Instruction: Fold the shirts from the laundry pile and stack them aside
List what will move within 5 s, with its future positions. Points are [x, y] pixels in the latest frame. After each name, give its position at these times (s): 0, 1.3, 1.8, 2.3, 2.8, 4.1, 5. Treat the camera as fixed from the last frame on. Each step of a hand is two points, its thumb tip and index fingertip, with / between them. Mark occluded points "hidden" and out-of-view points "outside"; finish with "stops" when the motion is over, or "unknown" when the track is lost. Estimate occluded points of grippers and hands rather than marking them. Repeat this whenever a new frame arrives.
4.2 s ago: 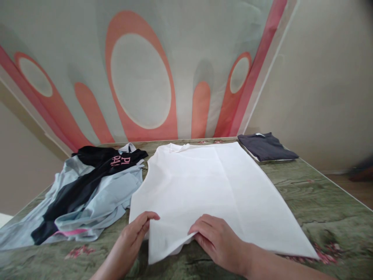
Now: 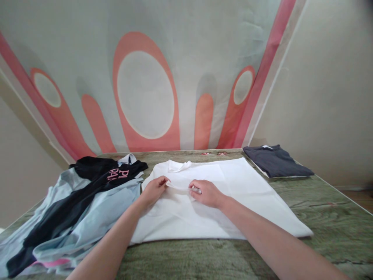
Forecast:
left hand: [168, 184]/[171, 187] [167, 198]/[176, 182] [160, 198]/[165, 191] [155, 201]/[153, 199] [158, 189]/[160, 188] [176, 199]/[175, 197] [175, 187]/[178, 181]
right hand: [192, 193]/[191, 190] [194, 194]/[189, 195] [196, 197]/[189, 198] [181, 216]/[174, 217] [190, 189]/[184, 189] [198, 190]/[193, 190] [194, 193]/[195, 191]

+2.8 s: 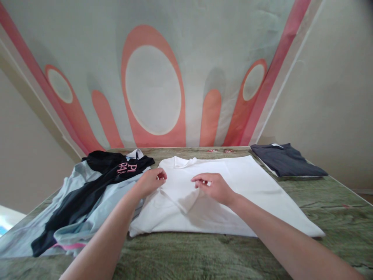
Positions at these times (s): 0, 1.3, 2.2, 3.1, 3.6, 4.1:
left hand: [165, 183]/[166, 183] [183, 194]/[182, 191] [181, 183]/[184, 177] [191, 181]/[193, 178] [190, 176]/[190, 176] [186, 169]/[180, 170]
right hand: [197, 185]/[191, 184] [204, 186]/[200, 186] [200, 189]/[201, 187] [204, 195]/[201, 188] [205, 195]/[202, 188] [206, 190]/[205, 187]

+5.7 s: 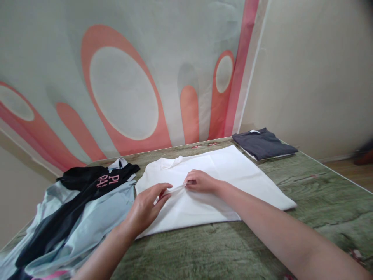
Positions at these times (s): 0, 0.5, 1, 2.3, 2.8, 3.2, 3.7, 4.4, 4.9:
left hand: [168, 196]/[171, 188] [162, 199]/[165, 196] [155, 199]/[160, 196] [180, 223]/[182, 199] [180, 223]/[179, 195] [171, 212]/[180, 195] [179, 222]/[185, 202] [149, 203]/[150, 204] [164, 211]/[168, 192]
right hand: [188, 187]/[187, 188] [192, 190]/[186, 192] [194, 186]/[189, 185] [195, 194]/[186, 188] [188, 191]/[186, 190] [188, 190]/[187, 190] [190, 183]/[189, 183] [191, 187]/[187, 191] [184, 201]/[178, 203]

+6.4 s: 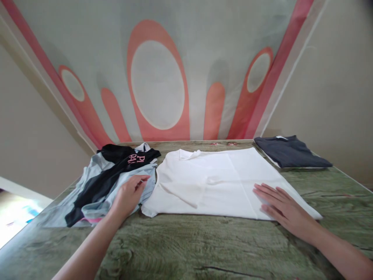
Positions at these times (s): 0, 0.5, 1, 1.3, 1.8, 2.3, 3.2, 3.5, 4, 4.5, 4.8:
left hand: [149, 183]/[153, 178] [156, 191]/[155, 194] [158, 191]/[158, 187] [158, 192]/[157, 183] [158, 194]/[156, 188] [157, 192]/[159, 184] [155, 191]/[158, 188] [154, 195]/[157, 192] [168, 190]/[172, 186] [203, 184]/[201, 185] [203, 181]/[201, 183]
right hand: [264, 210]/[255, 193] [277, 200]/[271, 187] [280, 196]/[274, 185] [284, 189]/[276, 177] [281, 182]/[281, 180] [290, 189]/[287, 188] [297, 188]/[294, 193] [298, 191]/[296, 197] [287, 182]/[293, 193] [280, 181]/[280, 176] [284, 182]/[282, 175]

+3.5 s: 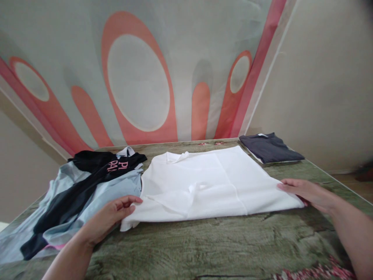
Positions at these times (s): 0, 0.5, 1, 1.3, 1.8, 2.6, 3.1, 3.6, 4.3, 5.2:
left hand: [137, 206]/[142, 202] [154, 199]/[158, 194] [192, 188]/[190, 188] [191, 184]/[189, 186] [201, 195]/[204, 182] [171, 163]/[173, 156] [171, 154]/[172, 154] [163, 152]/[163, 152] [159, 198]/[168, 197] [142, 172]/[147, 175]
right hand: [279, 185]/[278, 190] [270, 177]/[275, 187] [264, 177]/[263, 172] [267, 177]/[265, 171] [258, 180]/[252, 169] [238, 157]/[233, 156] [229, 148]/[228, 147] [249, 153]/[245, 152] [265, 177]/[253, 174] [169, 213]/[169, 212]

